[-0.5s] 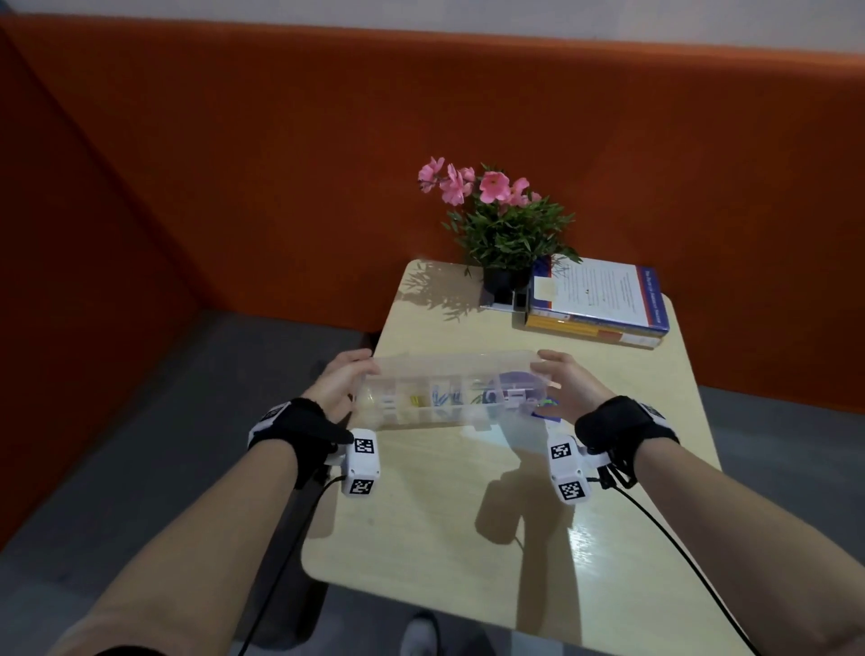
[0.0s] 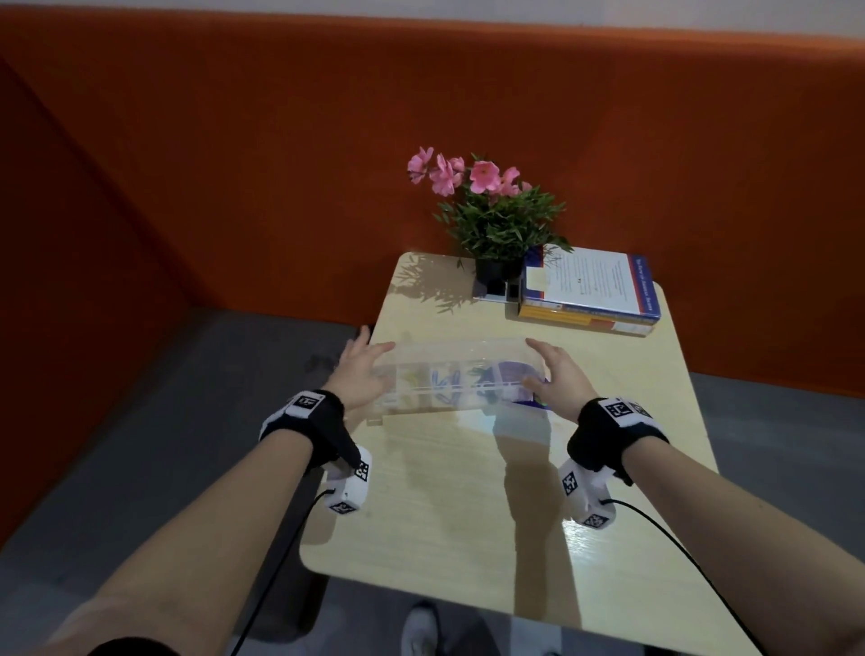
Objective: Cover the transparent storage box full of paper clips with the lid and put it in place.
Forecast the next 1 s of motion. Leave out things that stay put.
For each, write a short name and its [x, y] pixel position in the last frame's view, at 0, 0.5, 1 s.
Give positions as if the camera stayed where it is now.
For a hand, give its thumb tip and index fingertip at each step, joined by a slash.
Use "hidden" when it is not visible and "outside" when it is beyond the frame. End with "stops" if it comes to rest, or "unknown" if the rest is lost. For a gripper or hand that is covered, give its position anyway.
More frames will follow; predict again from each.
left hand: [395, 379]/[393, 342] [397, 403]/[403, 338] [394, 386]/[402, 328]
right hand: [522, 379]/[528, 338] [512, 396]/[511, 354] [511, 379]/[507, 335]

